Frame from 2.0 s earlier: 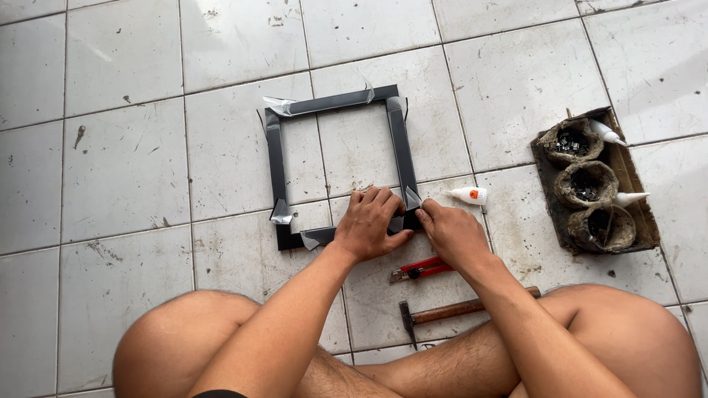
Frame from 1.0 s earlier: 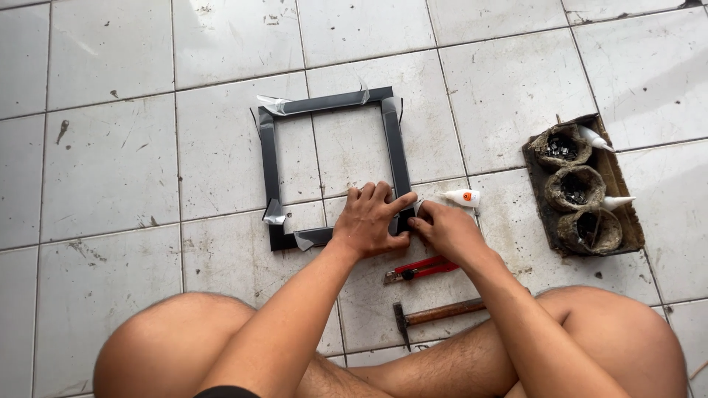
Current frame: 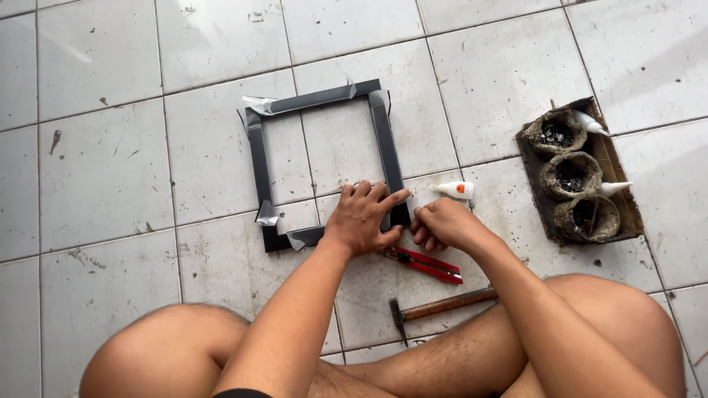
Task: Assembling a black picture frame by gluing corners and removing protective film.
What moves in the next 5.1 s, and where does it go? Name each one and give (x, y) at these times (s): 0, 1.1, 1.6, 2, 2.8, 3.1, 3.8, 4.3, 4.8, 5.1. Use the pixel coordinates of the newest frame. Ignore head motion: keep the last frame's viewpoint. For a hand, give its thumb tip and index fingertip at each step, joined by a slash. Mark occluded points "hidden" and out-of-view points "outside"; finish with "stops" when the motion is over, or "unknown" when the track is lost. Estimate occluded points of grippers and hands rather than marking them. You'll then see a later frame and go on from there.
small white glue bottle with orange label: (456, 189) (456, 189) (456, 189) (456, 189) (455, 189) (453, 197) (444, 208) (434, 193) (450, 200) (452, 205)
left hand: (396, 230)/(409, 189) (397, 215)/(397, 179) (396, 213)/(398, 177) (397, 214)/(397, 179) (396, 215)/(396, 181) (396, 213)/(397, 178) stops
right hand: (420, 214)/(416, 234) (428, 215)/(414, 210) (429, 208)/(414, 206) (428, 212)/(412, 208) (456, 186)/(456, 170) (452, 213)/(452, 200) (441, 223)/(449, 213) (427, 198)/(419, 193) (446, 178)/(454, 197) (449, 180)/(455, 197)

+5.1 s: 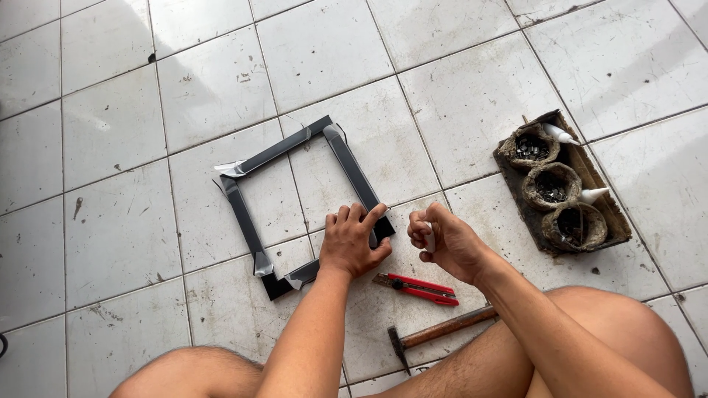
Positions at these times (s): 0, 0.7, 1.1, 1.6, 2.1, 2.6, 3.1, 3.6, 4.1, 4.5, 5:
small white glue bottle with orange label: (429, 237) (419, 228) (428, 235) (421, 243) (419, 244) (415, 247) (413, 245) stops
right hand: (423, 212)/(432, 228) (422, 229)/(413, 227) (426, 249)/(425, 233) (418, 257)/(424, 248) (426, 259)/(430, 252) (426, 264)/(425, 253) (420, 259)/(425, 251) (423, 258)/(424, 251) (417, 257)/(426, 250) stops

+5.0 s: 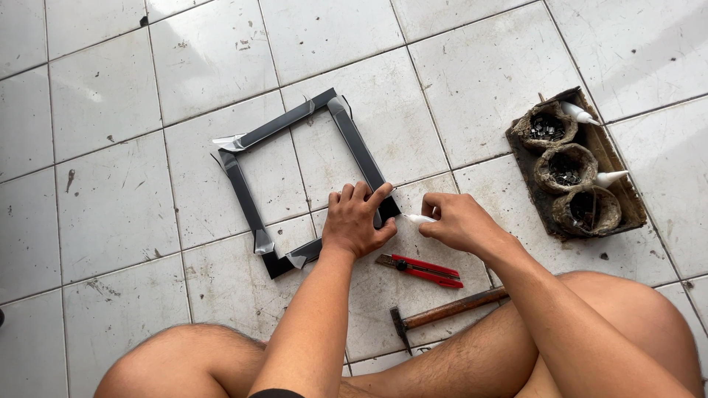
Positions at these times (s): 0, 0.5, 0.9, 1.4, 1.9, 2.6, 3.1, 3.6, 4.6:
black picture frame: (309, 182) (308, 183) (308, 183) (308, 183) (308, 183) (292, 193) (280, 207) (283, 208) (282, 193)
small white glue bottle with orange label: (423, 219) (422, 219) (422, 218) (422, 218) (422, 217) (472, 171) (464, 177) stops
left hand: (388, 223)/(388, 188) (388, 223)/(388, 188) (388, 223)/(388, 189) (388, 223)/(388, 189) (388, 223)/(388, 188) (380, 226)/(375, 191) (368, 230)/(361, 195) (368, 230)/(362, 197) (368, 231)/(359, 207)
right hand: (424, 232)/(435, 227) (422, 231)/(434, 228) (422, 230)/(434, 227) (421, 230)/(432, 226) (421, 229)/(432, 226) (467, 182)/(480, 156) (391, 234)/(385, 192) (407, 210)/(418, 219) (409, 190)/(417, 223)

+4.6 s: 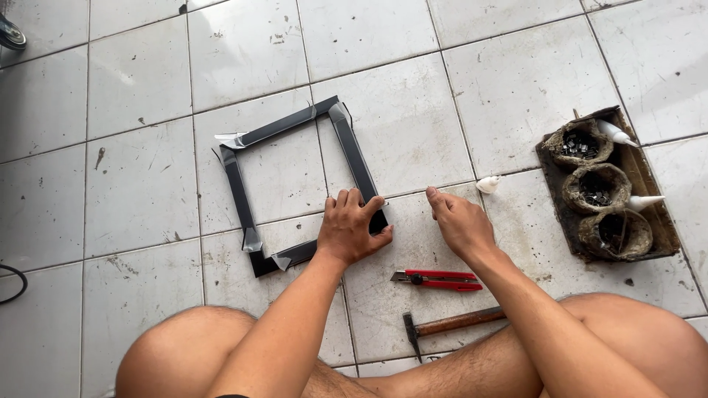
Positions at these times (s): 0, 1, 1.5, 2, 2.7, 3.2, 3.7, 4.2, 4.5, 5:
black picture frame: (303, 185) (302, 182) (304, 183) (303, 188) (300, 194) (298, 249) (307, 247) (311, 243) stops
red utility knife: (438, 280) (438, 280) (438, 280) (438, 280) (431, 267) (434, 259) (421, 226) stops
left hand: (385, 229)/(377, 205) (390, 226)/(378, 202) (389, 231)/(379, 202) (400, 232)/(385, 194) (343, 258)/(330, 230) (385, 258)/(365, 234) (390, 250)/(386, 208) (393, 248)/(389, 205) stops
right hand: (430, 191)/(434, 225) (425, 196)/(432, 224) (425, 196)/(433, 225) (425, 213)/(424, 205) (432, 287)/(441, 268) (426, 260)/(442, 256) (423, 239)/(433, 232) stops

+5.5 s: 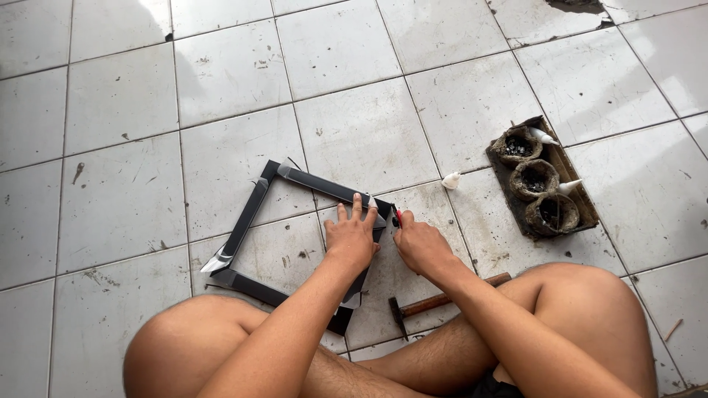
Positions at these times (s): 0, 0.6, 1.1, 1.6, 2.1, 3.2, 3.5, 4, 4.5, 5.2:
black picture frame: (302, 245) (300, 201) (346, 157) (353, 143) (437, 84) (454, 150) (437, 161) (463, 181) (431, 93) (462, 157)
red utility knife: (399, 219) (417, 252) stops
left hand: (376, 245)/(371, 208) (345, 230)/(354, 203) (328, 211)/(357, 203) (388, 192)/(346, 198) (373, 170)/(360, 140) (379, 203)/(378, 150) (377, 200)/(370, 172) (373, 204)/(374, 179) (394, 204)/(373, 180) (363, 196)/(365, 177)
right hand: (403, 232)/(409, 230) (418, 209)/(415, 218) (386, 197)/(389, 207) (395, 172)/(406, 195) (395, 192)/(396, 190) (380, 196)/(386, 198) (377, 199)/(386, 199) (435, 170)/(440, 153) (403, 174)/(386, 180) (437, 183)/(439, 175)

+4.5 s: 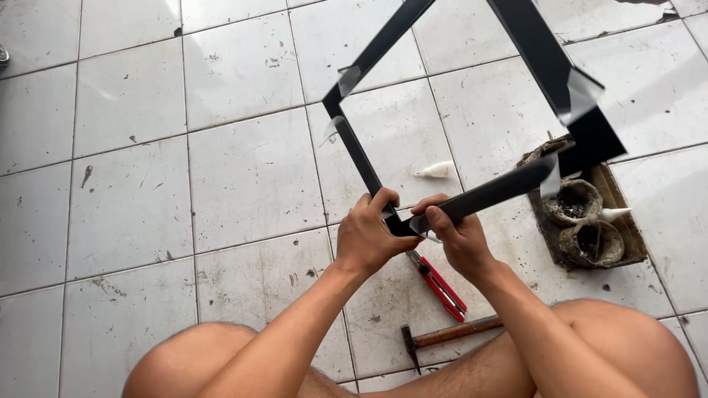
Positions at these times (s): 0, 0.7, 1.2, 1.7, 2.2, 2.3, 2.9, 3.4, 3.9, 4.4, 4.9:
black picture frame: (465, 111) (499, 184) (478, 188) (495, 236) (513, 251) (513, 251) (517, 256) (518, 257) (519, 258) (518, 258) (521, 269)
small white glue bottle with orange label: (436, 170) (436, 170) (437, 180) (455, 236) (425, 237) stops
left hand: (418, 236)/(395, 207) (383, 223)/(386, 203) (382, 225)/(384, 204) (397, 229)/(400, 210) (394, 234)/(405, 217) (392, 234)/(405, 217) (390, 230)/(408, 217) stops
right hand: (429, 205)/(410, 209) (468, 205)/(470, 196) (445, 179)/(437, 166) (447, 233)/(443, 222) (416, 247)/(413, 244) (418, 247)/(416, 242) (419, 246)/(417, 239) (414, 245)/(419, 245) (414, 247)/(420, 250) (414, 247)/(421, 252) (413, 246)/(424, 256)

